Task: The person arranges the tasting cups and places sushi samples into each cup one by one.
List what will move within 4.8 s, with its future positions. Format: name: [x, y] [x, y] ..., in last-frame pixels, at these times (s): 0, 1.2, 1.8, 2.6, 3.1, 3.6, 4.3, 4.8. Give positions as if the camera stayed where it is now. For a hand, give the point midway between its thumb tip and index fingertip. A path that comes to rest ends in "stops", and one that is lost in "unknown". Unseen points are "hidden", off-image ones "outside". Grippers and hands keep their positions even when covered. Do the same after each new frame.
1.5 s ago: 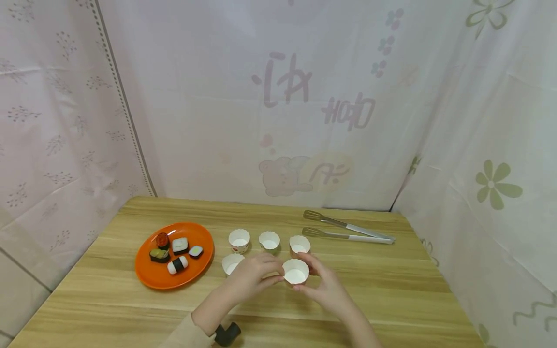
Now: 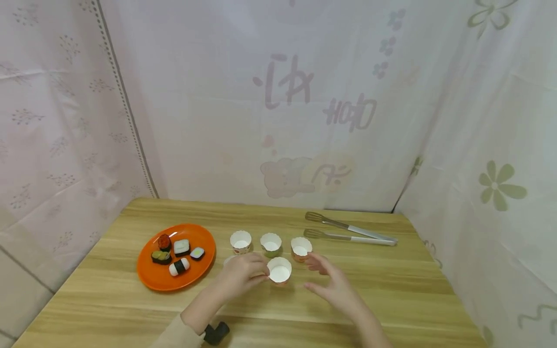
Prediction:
left hand: [279, 277] [271, 274] [271, 273] [269, 270] [253, 265] [224, 258] [191, 259] [168, 259]
right hand: [314, 268] [352, 243] [361, 237] [364, 230] [371, 230] stops

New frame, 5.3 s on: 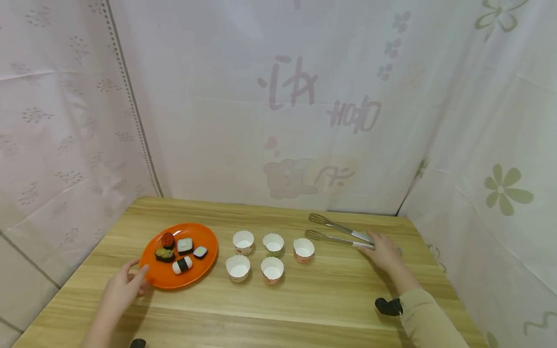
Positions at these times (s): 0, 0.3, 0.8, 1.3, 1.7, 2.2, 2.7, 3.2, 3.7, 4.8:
metal tongs with white grips: [353, 238] [353, 239] [353, 240] [353, 242] [353, 243] [354, 244] [345, 236] [332, 233] [313, 232] [277, 238]
left hand: [153, 262] [151, 262] [158, 268] stops
right hand: [371, 238] [370, 240] [369, 243] [369, 244] [369, 248] [371, 248] [363, 240] [349, 237] [330, 238] [300, 243]

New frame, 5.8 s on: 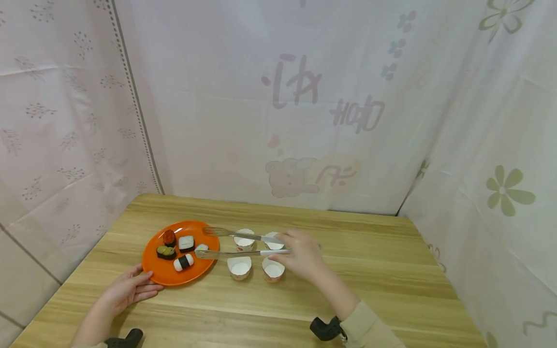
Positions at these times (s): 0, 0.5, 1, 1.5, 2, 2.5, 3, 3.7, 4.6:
metal tongs with white grips: [258, 246] [250, 248] [245, 251] [241, 253] [238, 254] stops
right hand: [281, 247] [273, 250] [268, 252] [263, 252] [259, 252] [255, 252] [253, 253] stops

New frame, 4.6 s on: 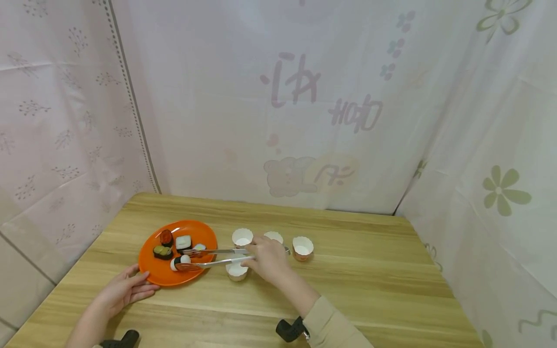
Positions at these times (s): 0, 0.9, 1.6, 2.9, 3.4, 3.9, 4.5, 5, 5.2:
metal tongs with white grips: [232, 255] [234, 254] [239, 252] [262, 245] [271, 244] [280, 245] [286, 246] stops
white nigiri sushi with seaweed band: [180, 262] [180, 258] [184, 253] [204, 237] [216, 232] [225, 230] [233, 229] [238, 230] [239, 230]
right hand: [252, 257] [254, 256] [260, 254] [280, 250] [291, 249] [299, 249] [305, 249] stops

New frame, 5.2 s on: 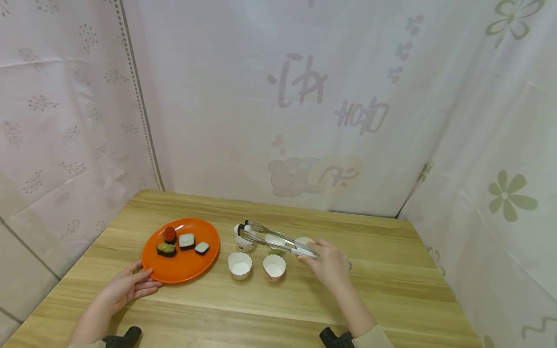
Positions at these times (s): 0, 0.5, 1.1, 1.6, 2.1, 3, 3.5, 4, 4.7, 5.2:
metal tongs with white grips: [293, 246] [294, 247] [294, 248] [293, 247] [294, 248] [294, 248] [291, 247] [282, 247] [267, 253] [255, 255]
right hand: [311, 251] [313, 252] [313, 252] [312, 252] [312, 252] [312, 252] [309, 252] [300, 252] [285, 257] [274, 258]

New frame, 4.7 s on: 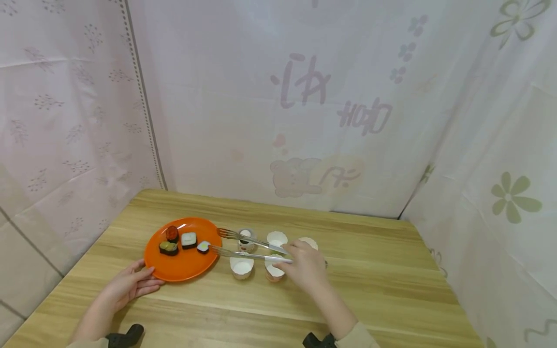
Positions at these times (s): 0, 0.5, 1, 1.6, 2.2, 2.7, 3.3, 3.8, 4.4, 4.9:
metal tongs with white grips: [268, 252] [257, 255] [251, 255] [248, 253] stops
right hand: [287, 257] [275, 257] [270, 260] [267, 258] stops

